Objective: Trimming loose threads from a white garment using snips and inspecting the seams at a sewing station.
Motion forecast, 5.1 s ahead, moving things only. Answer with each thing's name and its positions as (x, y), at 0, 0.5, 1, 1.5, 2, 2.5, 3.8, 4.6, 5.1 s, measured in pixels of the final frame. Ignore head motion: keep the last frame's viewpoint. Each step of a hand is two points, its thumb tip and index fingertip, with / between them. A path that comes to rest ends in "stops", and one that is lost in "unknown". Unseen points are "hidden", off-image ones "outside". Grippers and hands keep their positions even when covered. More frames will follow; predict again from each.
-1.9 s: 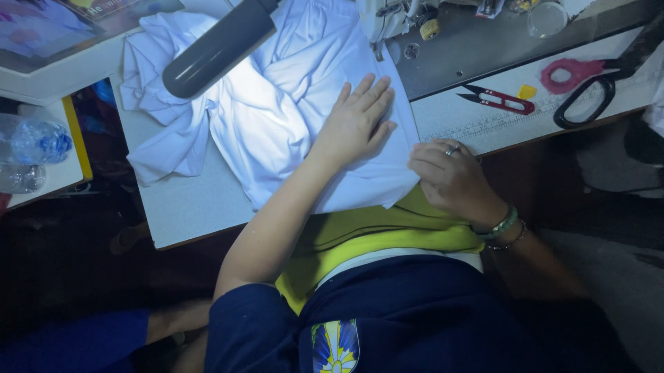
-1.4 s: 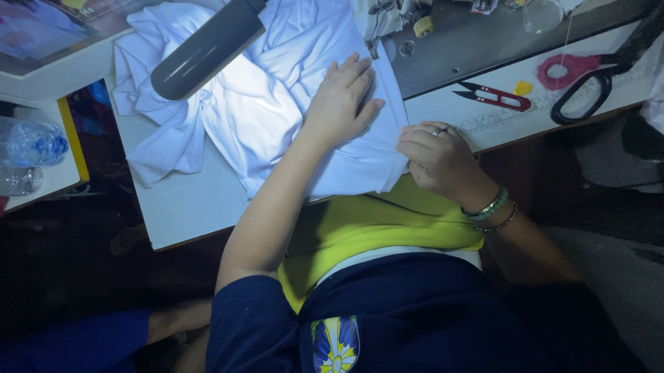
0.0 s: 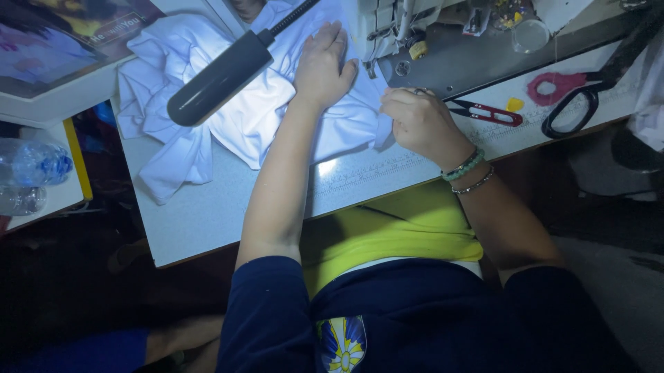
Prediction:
white garment: (265, 102) (246, 109) (264, 102) (237, 154) (259, 150) (260, 150) (260, 156) (254, 159) (255, 158)
left hand: (353, 61)/(344, 30) (306, 88)/(307, 52) (214, 113)/(210, 108) outside (328, 223)/(314, 232) (346, 226)/(343, 209) (296, 238)/(308, 201) (286, 243)/(312, 198) (309, 221)/(319, 190)
right hand: (404, 108)/(385, 117) (393, 119)/(382, 100) (363, 145)/(349, 119) (380, 209)/(376, 209) (380, 211)/(371, 202) (354, 212)/(356, 209) (369, 197)/(375, 193) (346, 196)/(348, 197) (348, 189)/(351, 191)

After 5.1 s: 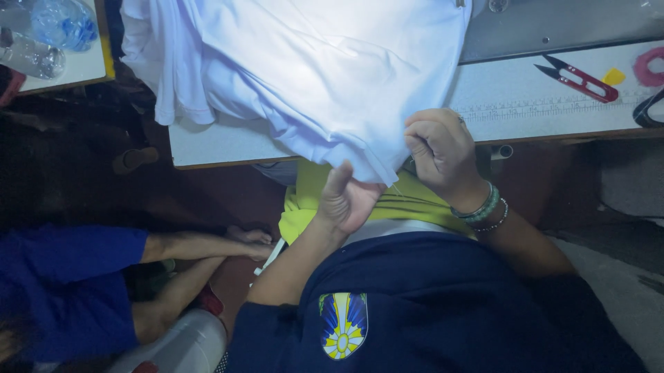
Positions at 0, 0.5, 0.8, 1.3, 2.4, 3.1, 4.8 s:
white garment: (309, 73) (310, 72) (309, 73) (309, 72) (309, 69) (301, 62) (313, 51)
left hand: (350, 159)/(365, 129) (374, 150)/(374, 127) (366, 160)/(364, 134) (364, 166)/(365, 143) (368, 164)/(369, 146) (364, 158)/(356, 133) (384, 175)/(390, 161)
right hand: (406, 131)/(407, 135) (421, 120)/(422, 125) (406, 128)/(407, 130) (399, 137)/(403, 141) (405, 140)/(406, 146) (470, 124)/(467, 131) outside

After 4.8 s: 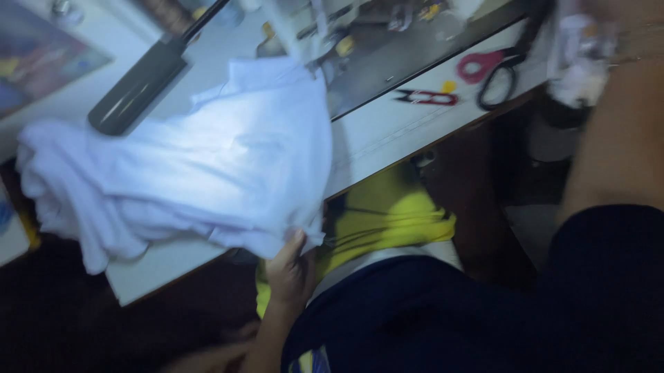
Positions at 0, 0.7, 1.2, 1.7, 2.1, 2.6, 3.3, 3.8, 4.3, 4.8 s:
white garment: (202, 166) (187, 185) (184, 181) (179, 188) (181, 188) (185, 188) (185, 188) (183, 189) (179, 198) (175, 202)
red thread snips: (428, 97) (428, 97) (428, 97) (407, 95) (326, 198) (257, 244) (318, 179) (371, 132) stops
left hand: (309, 237)/(308, 223) (268, 235)/(260, 214) (249, 247)/(226, 246) (242, 244)/(231, 233) (249, 242)/(234, 236) (259, 241)/(243, 230) (252, 241)/(241, 242) (256, 247)/(250, 247) (265, 258)/(259, 260) (254, 252)/(243, 250)
right hand: (573, 66)/(575, 38) (277, 241)/(274, 229) (363, 133)/(357, 119) (428, 102)/(413, 89) (331, 204)/(329, 187) (276, 236)/(278, 221) (328, 172)/(336, 159) (357, 134)/(359, 109) (267, 248)/(262, 248) (266, 248)/(265, 241)

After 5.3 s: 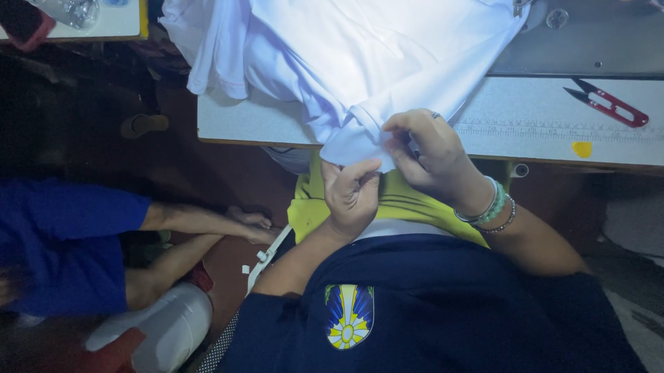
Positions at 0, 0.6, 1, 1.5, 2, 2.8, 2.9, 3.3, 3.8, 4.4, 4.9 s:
left hand: (378, 164)/(378, 161) (378, 163)/(377, 161) (380, 160)/(362, 155) (380, 163)/(383, 156) (379, 166)/(382, 160) (378, 161)/(369, 158) (377, 160)/(369, 157) (375, 154)/(358, 145) (378, 158)/(375, 139) (385, 170)/(394, 154) (389, 170)/(385, 149)
right hand: (389, 138)/(384, 126) (389, 157)/(379, 150) (393, 159)/(385, 159) (399, 161)/(387, 161) (398, 161)/(391, 156) (389, 148)/(387, 145) (388, 148)/(386, 144) (389, 143)/(384, 139) (397, 142)/(391, 133) (414, 147)/(414, 147) (402, 164)/(413, 163)

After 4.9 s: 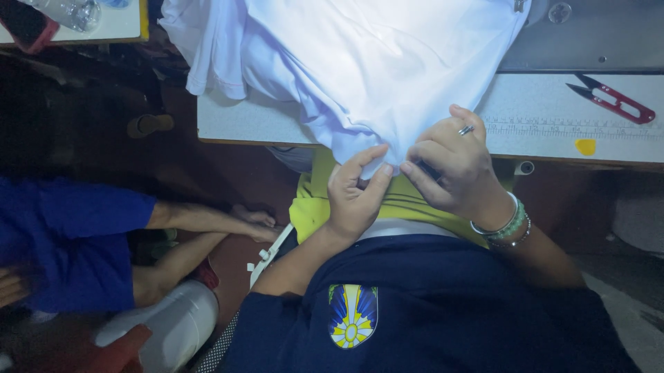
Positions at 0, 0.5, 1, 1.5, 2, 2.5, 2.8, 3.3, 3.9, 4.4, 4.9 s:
white garment: (340, 60) (341, 61) (342, 59) (342, 60) (341, 59) (344, 57) (352, 52) (353, 59) (354, 65) stops
left hand: (387, 169)/(383, 148) (393, 170)/(384, 152) (387, 165)/(380, 155) (385, 167)/(373, 159) (384, 171)/(373, 151) (403, 178)/(413, 170) (407, 181)/(419, 178) (430, 206)/(423, 198) (430, 206)/(425, 204) (430, 212)/(432, 203) (436, 205)/(429, 201)
right hand: (400, 163)/(412, 162) (404, 158)/(415, 164) (405, 173)/(403, 168) (407, 164)/(394, 157) (405, 155)/(402, 163) (411, 163)/(420, 167) (428, 183)/(425, 167) (525, 103)/(505, 89) (511, 112)/(488, 112) (509, 110)/(483, 103) (496, 131)/(482, 121)

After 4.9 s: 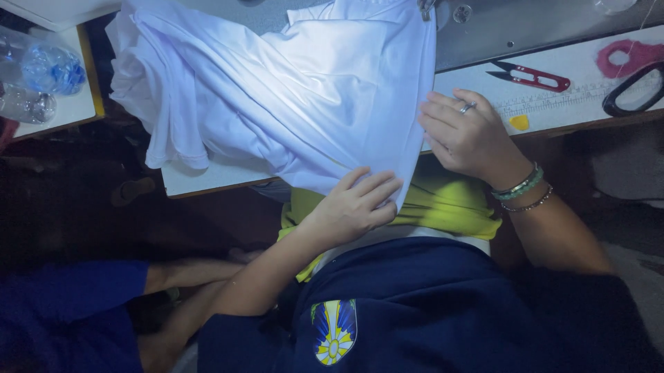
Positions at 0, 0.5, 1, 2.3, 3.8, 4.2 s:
white garment: (286, 102) (285, 98) (285, 92) (288, 93) (292, 89) (287, 85)
left hand: (398, 208)/(390, 206) (400, 177)/(398, 172) (405, 168)/(400, 164) (407, 168)/(403, 165) (411, 152)/(407, 151) (414, 138)/(409, 136)
right hand: (435, 127)/(421, 121) (415, 137)/(425, 117) (420, 141)/(422, 108) (427, 142)/(432, 112) (438, 127)/(435, 101) (440, 111)/(436, 86)

